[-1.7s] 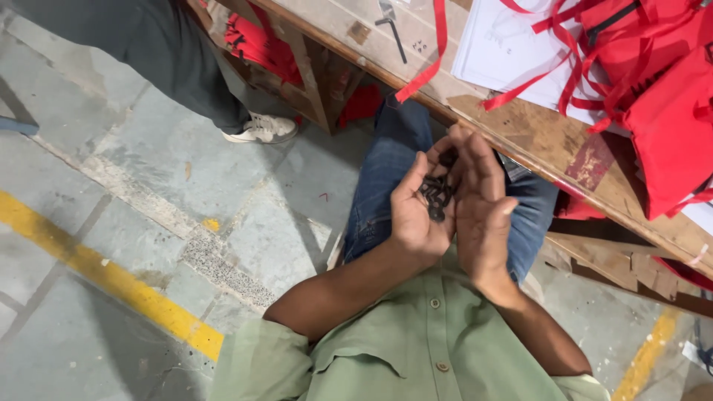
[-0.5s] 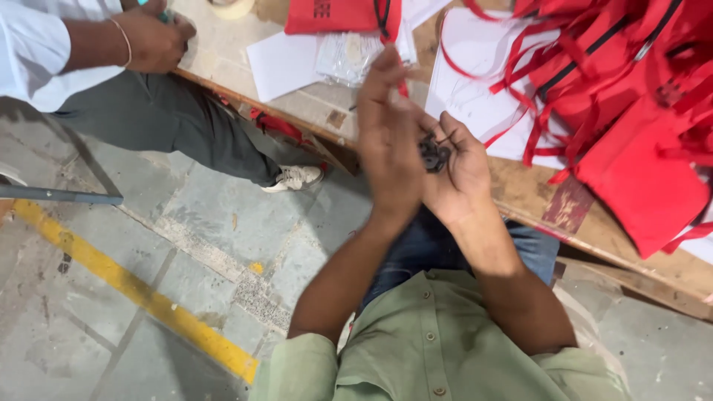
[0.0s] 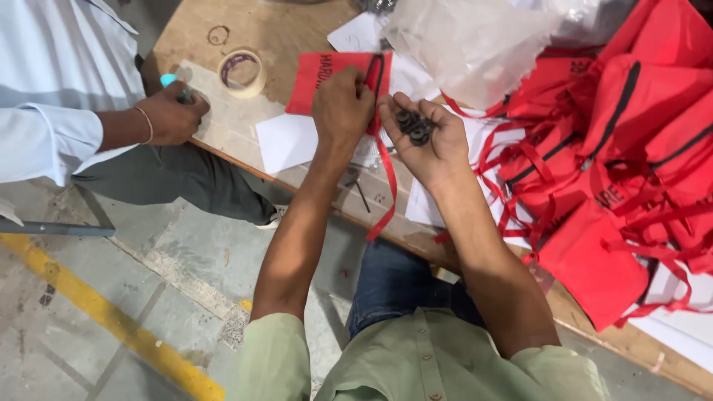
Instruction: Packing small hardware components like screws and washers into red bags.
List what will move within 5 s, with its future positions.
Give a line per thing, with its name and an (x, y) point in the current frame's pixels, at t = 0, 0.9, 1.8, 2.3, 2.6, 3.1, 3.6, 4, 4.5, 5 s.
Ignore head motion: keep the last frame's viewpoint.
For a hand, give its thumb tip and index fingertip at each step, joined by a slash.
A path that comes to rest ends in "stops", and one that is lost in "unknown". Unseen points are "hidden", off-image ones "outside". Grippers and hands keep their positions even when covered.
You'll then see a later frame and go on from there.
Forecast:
red zippered hardware pouch: (329, 84) (362, 78) (311, 78) (318, 125) (316, 133) (301, 125) (293, 131) (300, 133) (328, 145) (297, 134)
small clear packet of bolts: (367, 150) (367, 150) (367, 150) (367, 150) (367, 150) (367, 150) (369, 151) (364, 169) (414, 154) (361, 191)
left hand: (365, 88)/(361, 81) (367, 92)/(372, 82) (275, 53)/(278, 51) (295, 105)/(299, 94) (296, 114)/(300, 100) (276, 107)/(283, 95) (265, 112)/(272, 100) (274, 115)/(278, 102) (322, 133)/(325, 118) (341, 139)/(343, 124)
right hand: (423, 106)/(400, 100) (385, 73)/(374, 75) (399, 161)/(384, 154) (375, 195)/(383, 189) (387, 130)/(392, 129) (376, 123)/(358, 106) (377, 144)/(381, 117) (361, 158)/(363, 118) (418, 143)/(426, 115) (378, 177)/(354, 147)

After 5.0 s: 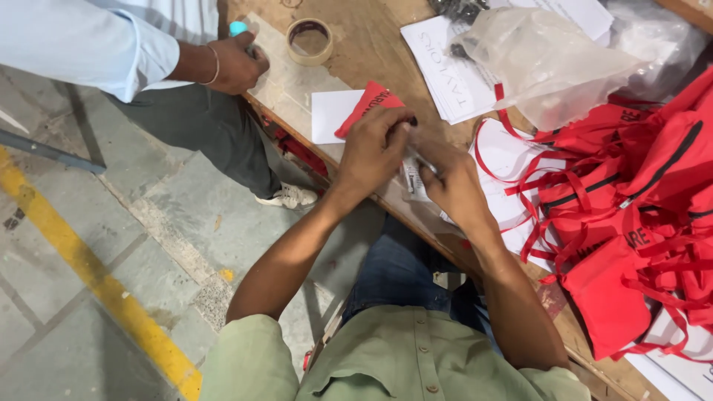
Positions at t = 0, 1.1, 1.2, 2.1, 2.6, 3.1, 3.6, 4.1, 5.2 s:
red zippered hardware pouch: (371, 109) (376, 121) (377, 119) (384, 122) (368, 120) (375, 118) (371, 122) (373, 119) (368, 123)
small clear packet of bolts: (412, 176) (393, 179) (394, 173) (410, 154) (407, 146) (396, 150) (395, 152) hidden hidden
left hand: (403, 126)/(408, 113) (394, 155)/(397, 146) (385, 158)/(387, 151) (385, 168)/(381, 159) (394, 174)/(383, 161) (397, 150)/(393, 130) (391, 148)/(396, 139) (398, 146)/(401, 132) (399, 156)/(410, 140)
right hand: (427, 169)/(414, 135) (400, 149)/(408, 144) (404, 150)/(418, 142) (411, 156)/(433, 121) (403, 150)/(419, 116) (390, 161)/(413, 114) (392, 165)/(418, 117) (386, 172)/(412, 119) (390, 170)/(410, 122)

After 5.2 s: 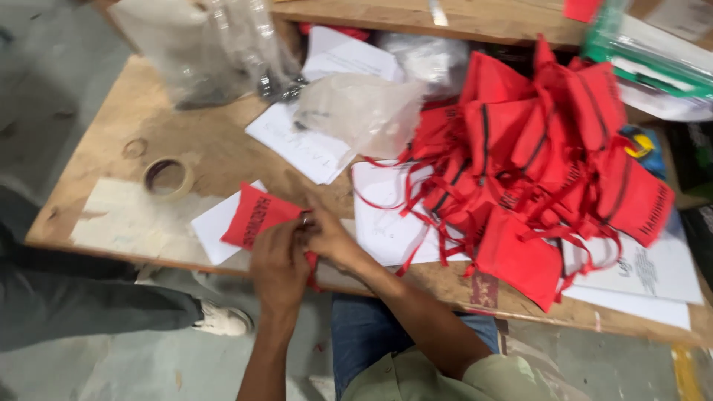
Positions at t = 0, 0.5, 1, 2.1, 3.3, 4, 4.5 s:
red zippered hardware pouch: (261, 218) (273, 202) (288, 168) (292, 187) stops
white Swoon instruction sheet: (217, 227) (217, 227) (240, 214) (241, 281) (348, 301) (410, 355) (339, 322)
left hand: (297, 236)/(297, 220) (250, 241)/(242, 225) (256, 261)/(229, 232) (177, 294)/(178, 289) (347, 348)/(336, 315) (358, 356)/(359, 330) (338, 354)/(312, 318)
right hand: (306, 242)/(303, 191) (304, 192)/(299, 164) (315, 162)/(318, 140) (303, 299)/(301, 249) (417, 308)/(432, 292) (411, 381)/(404, 318) (408, 386)/(359, 355)

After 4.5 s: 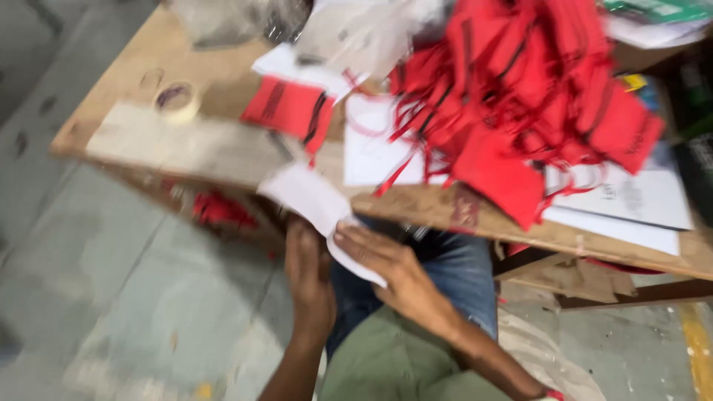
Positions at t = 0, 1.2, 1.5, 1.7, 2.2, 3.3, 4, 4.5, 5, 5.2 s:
white Swoon instruction sheet: (323, 217) (342, 233) (336, 227) (335, 229) (355, 238) (388, 195) (393, 195) stops
left hand: (319, 241)/(302, 219) (367, 248)/(358, 228) (375, 251)/(362, 230) (373, 253)/(363, 233) (367, 250)/(361, 230) (318, 253)/(320, 237) (328, 260)/(312, 229) stops
right hand: (379, 284)/(336, 238) (376, 292)/(373, 230) (372, 292)/(369, 229) (376, 288)/(371, 229) (388, 258)/(383, 223) (478, 195)/(485, 176) (470, 186)/(480, 169) (474, 188)/(483, 171) stops

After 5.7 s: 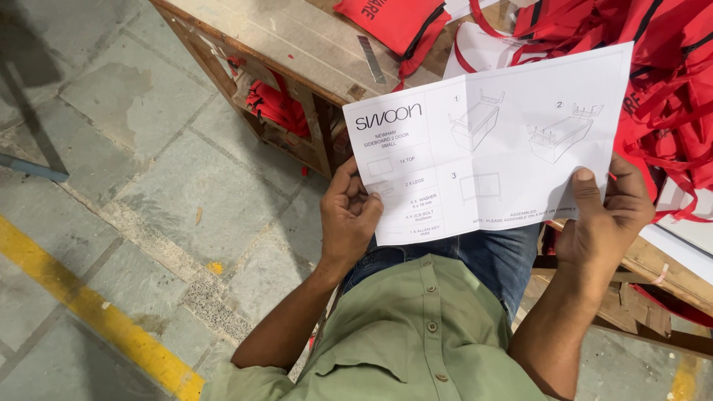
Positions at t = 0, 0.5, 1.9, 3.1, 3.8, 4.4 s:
red zippered hardware pouch: (392, 20) (392, 20) (392, 20) (407, 11) (424, 63) (419, 58)
white Swoon instruction sheet: (482, 147) (480, 147) (462, 225) (518, 158) (453, 135) (457, 113)
left hand: (377, 196)/(369, 155) (374, 193)/(367, 155) (412, 206)/(389, 160) (400, 15)/(404, 9) (421, 87)/(417, 85) (407, 95)/(421, 87)
right hand: (580, 168)/(597, 150) (578, 168)/(596, 150) (494, 198)/(492, 184) (520, 181)/(514, 179) (467, 151)/(458, 149) (460, 123)/(450, 123)

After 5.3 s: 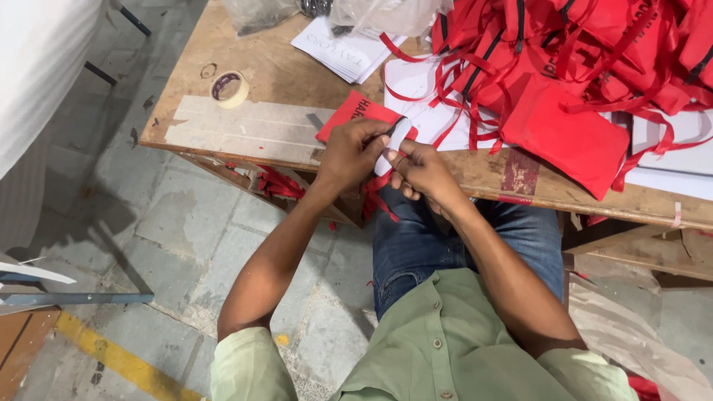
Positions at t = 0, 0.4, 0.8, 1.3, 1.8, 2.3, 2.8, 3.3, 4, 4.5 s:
red zippered hardware pouch: (359, 120) (359, 124) (349, 133) (360, 134) (368, 142) (358, 140) (359, 139) (364, 140) (374, 162) hidden
white Swoon instruction sheet: (393, 146) (387, 158) (389, 168) hidden hidden hidden (401, 153) hidden hidden hidden
left hand: (385, 139)/(387, 127) (379, 150)/(385, 130) (379, 185)/(393, 145) (373, 194)/(363, 181) (377, 202)/(372, 189) (373, 194)/(371, 184) (368, 193)/(370, 182) (367, 192)/(371, 184) (361, 172)/(376, 163) (395, 196)/(408, 195)
right hand: (389, 153)/(386, 164) (376, 170)/(386, 171) (404, 178)/(404, 156) (380, 195)/(370, 171) (388, 200)/(377, 184) (385, 202)/(369, 183) (384, 200)/(370, 181) (381, 190)/(384, 179) (406, 182)/(404, 146) (686, 6)/(688, 0)

